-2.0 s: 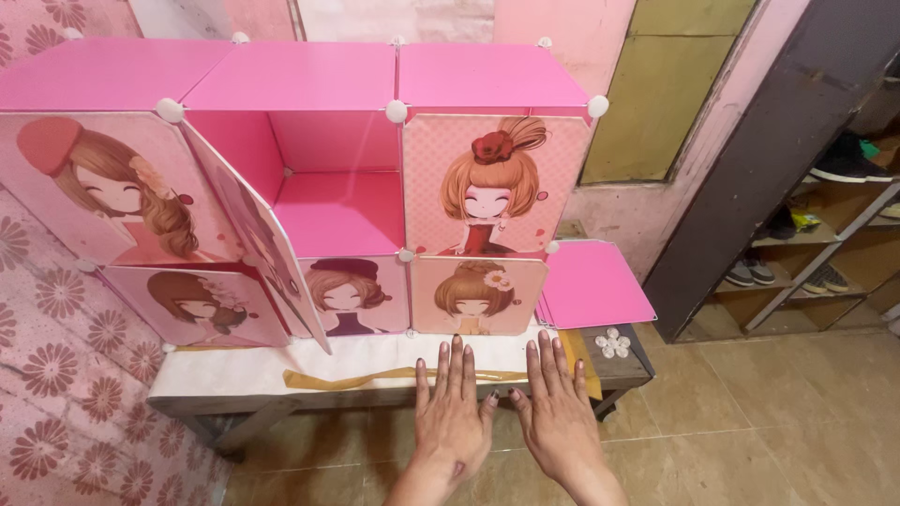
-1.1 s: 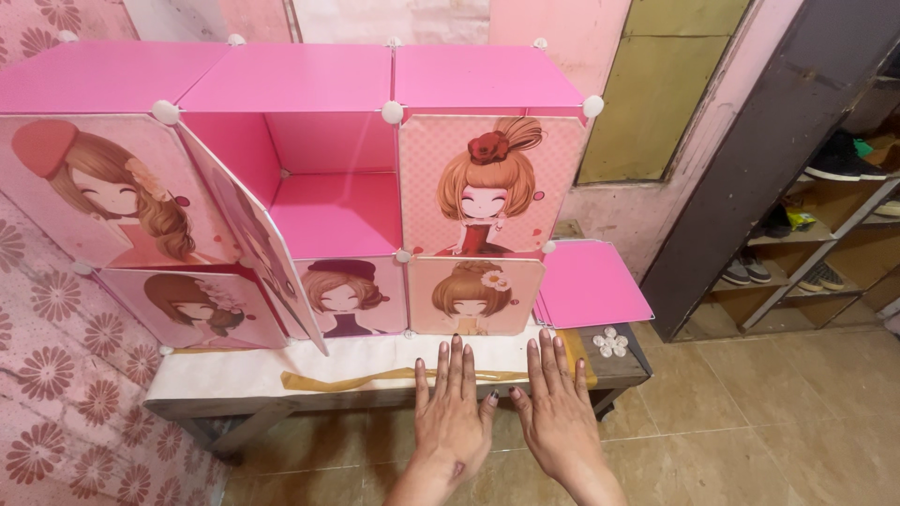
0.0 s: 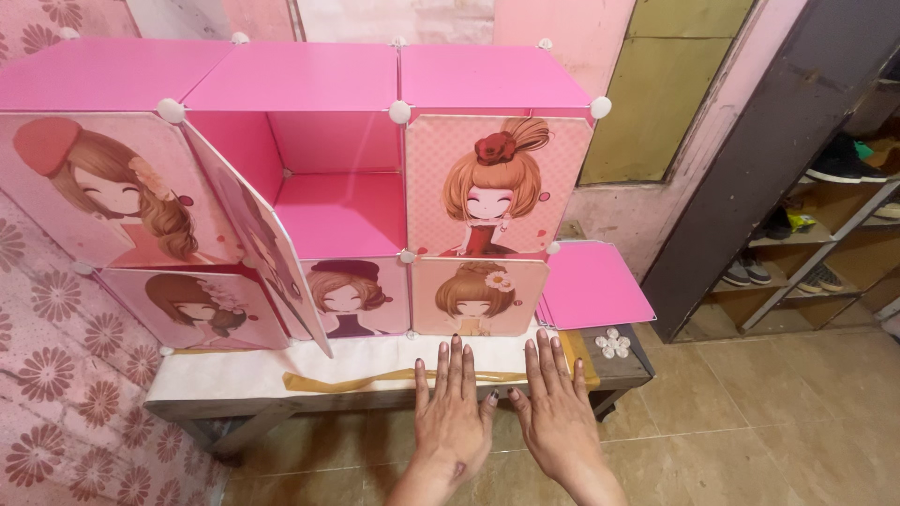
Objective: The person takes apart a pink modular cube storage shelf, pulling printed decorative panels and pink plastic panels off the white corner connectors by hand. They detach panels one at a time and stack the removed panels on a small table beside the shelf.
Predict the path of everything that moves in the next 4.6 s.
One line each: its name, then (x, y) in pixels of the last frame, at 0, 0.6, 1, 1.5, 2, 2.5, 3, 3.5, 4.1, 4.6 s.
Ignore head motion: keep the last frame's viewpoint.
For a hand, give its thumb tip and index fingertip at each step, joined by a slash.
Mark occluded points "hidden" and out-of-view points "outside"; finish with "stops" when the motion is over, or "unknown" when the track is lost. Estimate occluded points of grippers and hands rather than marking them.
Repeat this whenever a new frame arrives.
left hand: (490, 394)/(462, 347) (490, 392)/(464, 344) (497, 377)/(473, 332) (513, 385)/(496, 351) (542, 345)/(529, 324) (534, 296)/(525, 282) (517, 214)/(509, 192) (493, 149)/(487, 127) (496, 138)/(491, 120) (496, 134)/(498, 123)
right hand: (514, 391)/(534, 343) (513, 387)/(534, 339) (518, 375)/(539, 330) (546, 366)/(560, 343) (577, 317)/(582, 301) (583, 275)/(581, 263) (570, 223)/(572, 201) (558, 188)/(590, 157) (571, 176)/(601, 150) (565, 146)/(567, 129)

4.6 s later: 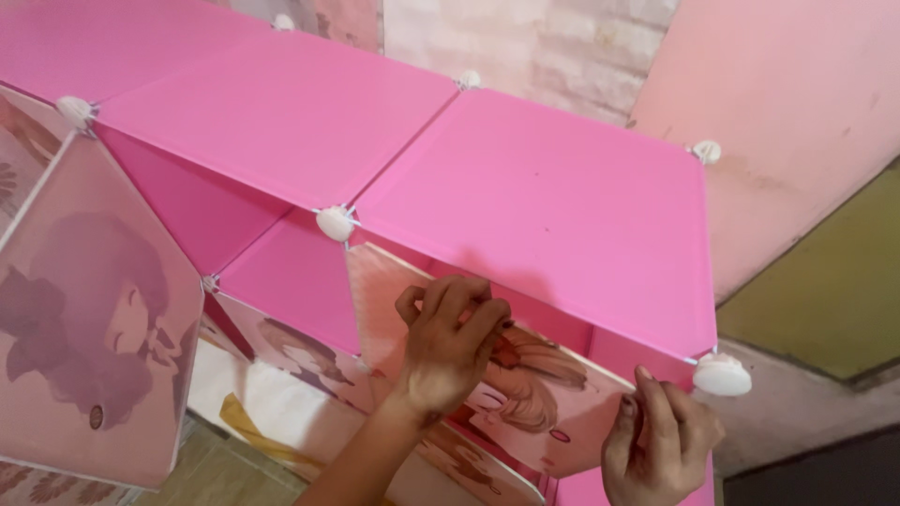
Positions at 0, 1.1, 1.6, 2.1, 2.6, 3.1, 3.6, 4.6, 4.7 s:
printed panel of girl with red rose and red dress: (488, 389) (463, 375) (458, 366) (449, 355) (445, 359) (455, 362) (451, 356) (462, 364) (479, 368)
left hand: (498, 327)/(504, 317) (327, 237)/(313, 201) (330, 230)/(319, 202) (330, 232)/(322, 202) (329, 232)/(320, 202) (327, 232)/(319, 201) (328, 232)/(328, 199) (334, 260)/(324, 240) (352, 303)/(352, 281)
right hand: (629, 391)/(643, 372) (405, 279)/(393, 238) (416, 275)/(381, 237) (383, 264)/(380, 232) (340, 251)/(353, 237) (349, 254)/(359, 262) (346, 253)/(359, 237) (375, 262)/(389, 238) (379, 262)/(388, 245)

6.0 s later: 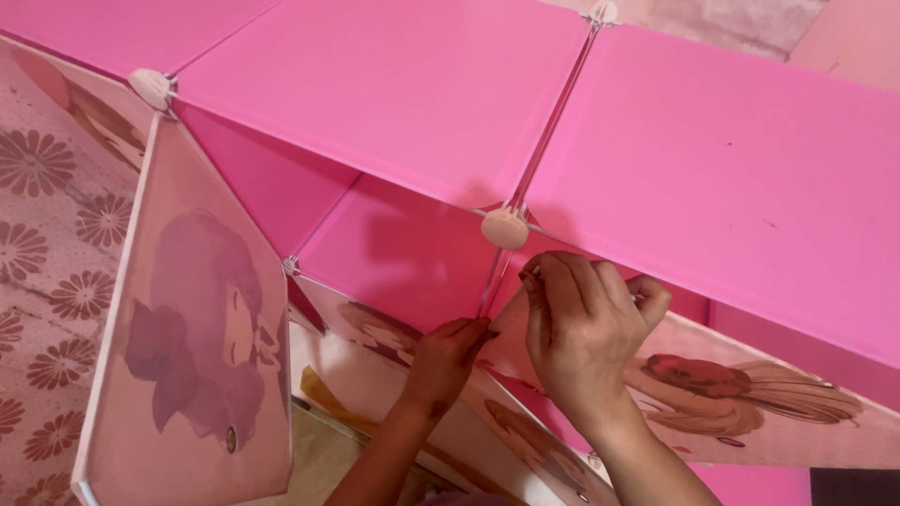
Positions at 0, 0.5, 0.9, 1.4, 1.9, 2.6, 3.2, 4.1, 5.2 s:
printed panel of girl with red rose and red dress: (651, 392) (649, 392) (653, 398) (674, 406) (654, 398) (626, 428) (703, 475) outside (719, 442)
left hand: (486, 338)/(488, 328) (487, 336)/(487, 326) (487, 339)/(491, 328) (485, 334)/(495, 325) (475, 341)/(477, 324) (476, 346)/(490, 336) (555, 396)/(569, 383) (789, 499)/(793, 444) outside/(717, 499)
right hand: (532, 272)/(540, 274) (522, 263)/(538, 219) (548, 276)/(523, 221) (562, 275)/(516, 237) (560, 342)/(571, 333) (740, 482)/(768, 471) outside outside (800, 479)/(812, 469)

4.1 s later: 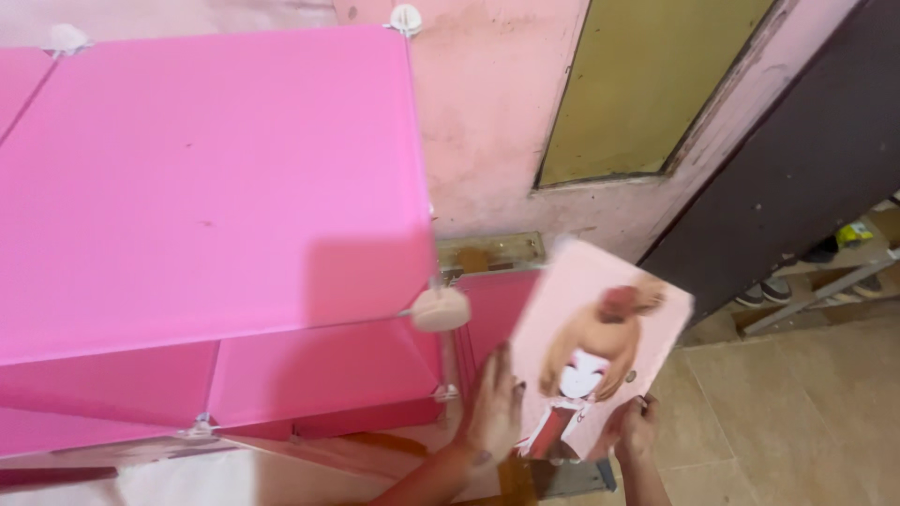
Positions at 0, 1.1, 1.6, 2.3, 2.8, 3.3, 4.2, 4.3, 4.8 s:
printed panel of girl with red rose and red dress: (591, 358) (523, 342) (519, 373) stops
left hand: (519, 384)/(502, 338) (486, 429)/(487, 413) (390, 420)/(393, 415) (149, 452)/(138, 434) (164, 458)/(157, 433) (193, 458)/(191, 442) (197, 447)/(196, 440) stops
right hand: (638, 388)/(637, 383) (578, 338)/(584, 324) (475, 422)/(469, 418) (303, 482)/(288, 446) (245, 465)/(219, 430) (235, 469)/(209, 436) (237, 469)/(216, 434) stops

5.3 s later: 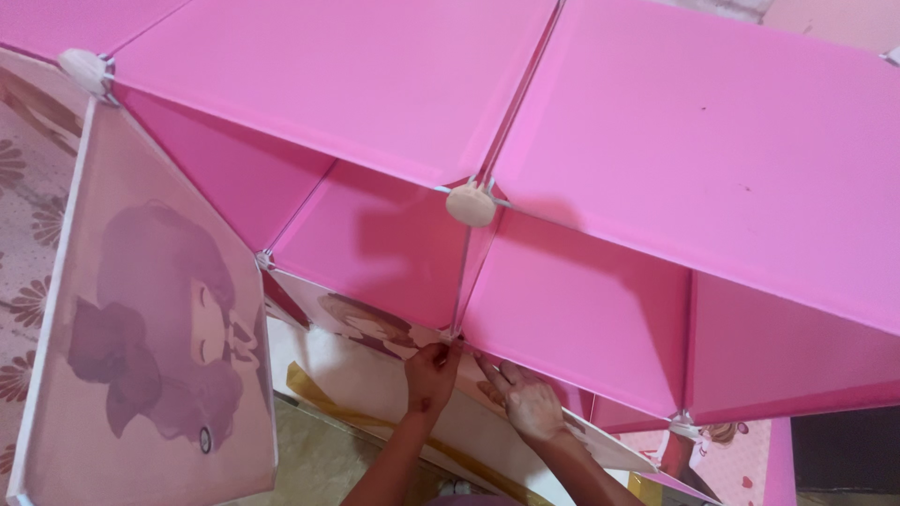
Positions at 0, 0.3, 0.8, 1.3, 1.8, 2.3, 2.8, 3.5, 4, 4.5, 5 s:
printed panel of girl with white daisy in her hair: (534, 409) (534, 409) (537, 409) (538, 411) (537, 413) (538, 414) (537, 415) (535, 415) (534, 415) (533, 416) (522, 439)
left hand: (458, 341)/(452, 352) (457, 339)/(450, 356) (456, 340)/(451, 353) (457, 338)/(449, 353) (451, 340)/(444, 337) (452, 336)/(445, 334) (450, 340)/(441, 331) (456, 356)/(451, 350) stops

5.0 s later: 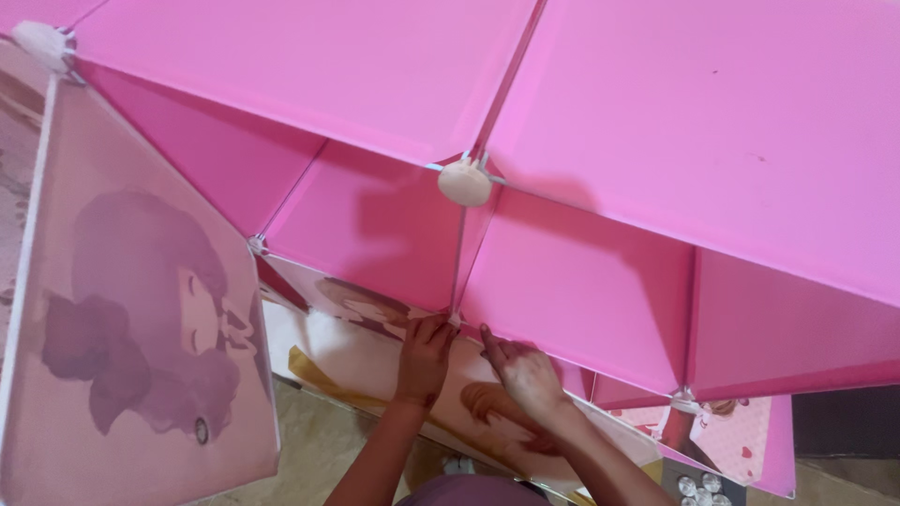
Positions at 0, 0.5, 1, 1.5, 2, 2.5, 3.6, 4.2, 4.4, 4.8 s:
printed panel of girl with white daisy in her hair: (520, 416) (549, 413) (647, 435) (786, 467) (815, 422) (809, 421) (725, 387) (789, 407) stops
left hand: (453, 331)/(451, 326) (490, 371)/(490, 360) (598, 420)/(612, 413) (702, 448)/(718, 440) (752, 391)/(758, 371) (765, 366)/(766, 336) (727, 451)/(735, 441) (710, 421)/(701, 412) (751, 401)/(767, 387) (892, 361)/outside
right hand: (490, 359)/(486, 324) (535, 392)/(524, 359) (671, 435)/(675, 418) (810, 450)/(822, 432) (868, 450)/outside (878, 468)/(856, 458) (742, 403)/(733, 393) (750, 414)/(736, 390) (800, 416)/(831, 385) outside

